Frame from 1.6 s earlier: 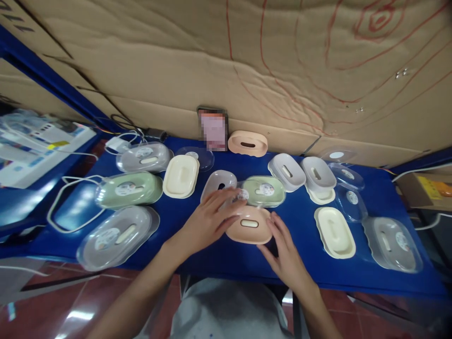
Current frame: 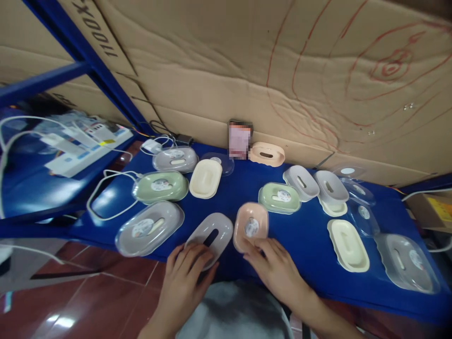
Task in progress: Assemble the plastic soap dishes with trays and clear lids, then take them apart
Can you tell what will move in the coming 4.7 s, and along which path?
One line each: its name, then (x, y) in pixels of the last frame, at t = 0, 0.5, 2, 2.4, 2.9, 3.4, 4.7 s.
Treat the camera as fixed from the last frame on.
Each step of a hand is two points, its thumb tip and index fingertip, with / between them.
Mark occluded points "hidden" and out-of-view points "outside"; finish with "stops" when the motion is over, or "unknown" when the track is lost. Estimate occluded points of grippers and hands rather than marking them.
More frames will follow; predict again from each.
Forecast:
peach soap dish: (251, 227) (248, 179) stops
clear lid with sticker: (251, 225) (248, 176) stops
grey soap dish: (210, 239) (225, 268) (258, 228) (265, 235) (262, 235) (264, 231) (208, 185)
clear lid with sticker: (218, 164) (218, 164) (218, 164) (215, 183) (256, 234) (262, 229) (207, 183)
left hand: (210, 258)/(213, 256) (217, 283)/(226, 282) (227, 208)/(235, 197) (225, 193)/(222, 179) (246, 254)/(263, 236) (265, 251)/(272, 229) (256, 229)/(267, 211)
right hand: (252, 252)/(241, 239) (217, 192)/(208, 189) (269, 247)/(261, 232) (275, 258)/(268, 240) (273, 255)/(278, 231) (274, 248)/(280, 220) (286, 191)/(288, 178)

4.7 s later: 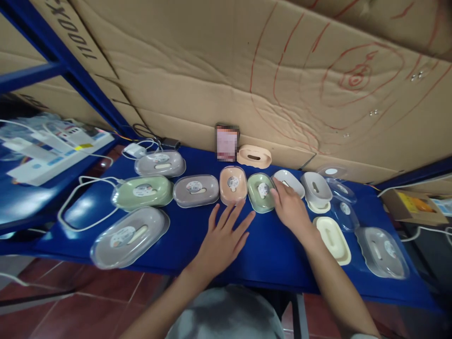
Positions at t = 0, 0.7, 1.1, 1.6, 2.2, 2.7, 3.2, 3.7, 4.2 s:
grey soap dish: (289, 183) (296, 206) (287, 192) (284, 192) (254, 248) (246, 244) (246, 240) (247, 238) (248, 243)
cream soap tray: hidden (284, 214) (271, 250) (208, 225) (252, 250) hidden hidden hidden hidden
clear lid with sticker: (332, 171) (332, 171) (332, 171) (332, 171) (332, 171) (332, 171) (336, 179) (276, 234) (249, 239)
left hand: (244, 232)/(255, 213) (274, 251)/(287, 237) (273, 283)/(282, 277) (208, 243)/(219, 231) (244, 265)/(256, 252) (234, 259)/(245, 247) (235, 254)/(243, 246) (237, 255)/(238, 226) (234, 259)/(236, 225)
right hand: (273, 193)/(275, 180) (304, 223)/(301, 215) (294, 209)/(289, 198) (281, 193)/(282, 185) (265, 275)/(252, 257) (269, 171)/(267, 157) (336, 178)/(340, 171) (281, 239)/(277, 239) (241, 262)/(235, 245)

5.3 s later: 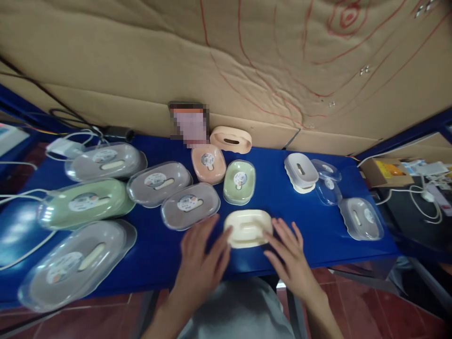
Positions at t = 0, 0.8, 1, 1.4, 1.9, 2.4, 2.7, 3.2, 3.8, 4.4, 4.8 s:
grey soap dish: (302, 169) (256, 232) (241, 230) (232, 233) (233, 233) (244, 242) (242, 238) (239, 238) (154, 182) stops
cream soap tray: (248, 229) (227, 238) (225, 245) hidden hidden hidden hidden hidden hidden hidden hidden
clear lid with sticker: (328, 189) (328, 189) (328, 189) (328, 189) (322, 197) (245, 239) (242, 235) (238, 235) (149, 179) stops
cream soap tray: (302, 186) (302, 186) (302, 186) (302, 186) (302, 186) (302, 186) (302, 186) (302, 186) (302, 186) (302, 186) (274, 186)
clear lid with sticker: (326, 169) (326, 169) (326, 169) (326, 169) (326, 169) (326, 169) (326, 169) (326, 169) (316, 179) (278, 223) (281, 234)
left hand: (223, 240)/(228, 225) (227, 254)/(231, 232) (228, 252)/(239, 235) (225, 255)/(228, 242) (221, 253)/(229, 241) (224, 258)/(228, 222) (225, 257)/(227, 219) (223, 256)/(231, 231) (162, 199)/(126, 171) (263, 259)/(271, 244) (271, 254)/(286, 242)
right hand: (277, 245)/(267, 229) (279, 256)/(268, 248) (257, 251)/(251, 242) (258, 243)/(244, 239) (312, 205)/(326, 194) (269, 261)/(251, 251) (254, 255)/(240, 243) (265, 241)/(254, 223) (311, 193)/(314, 179) (288, 226)/(278, 213) (276, 199)/(275, 198)

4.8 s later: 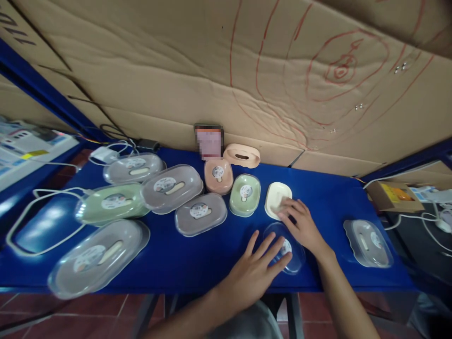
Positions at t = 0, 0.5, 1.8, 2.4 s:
peach soap dish: (242, 155) (242, 155) (270, 231) (275, 237)
cream soap tray: (278, 201) (280, 228) (271, 232) hidden
clear lid with sticker: (284, 248) (255, 268) (265, 246) (281, 232)
left hand: (273, 270)/(288, 258) (251, 288)/(261, 270) (260, 268)/(260, 240) (268, 253)/(281, 231)
right hand: (280, 214)/(279, 213) (282, 202)/(276, 189) (280, 256)/(271, 240) (285, 258)/(286, 241)

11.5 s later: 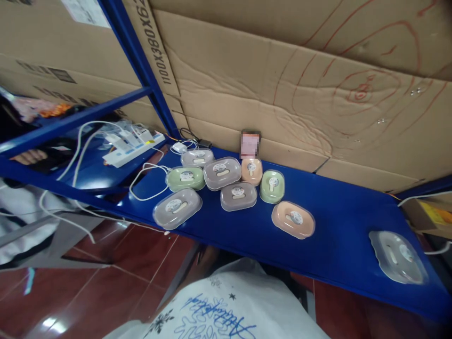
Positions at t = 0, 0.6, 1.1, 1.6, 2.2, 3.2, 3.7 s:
peach soap dish: (293, 220) (293, 220) (301, 198) (298, 183) (298, 183) (294, 189) (301, 183)
clear lid with sticker: (295, 218) (295, 218) (304, 194) (313, 164) stops
green soap dish: (272, 186) (272, 186) (272, 186) (270, 187) (274, 200) (275, 202) (282, 197)
cream soap tray: hidden hidden hidden hidden hidden (279, 220) (273, 210)

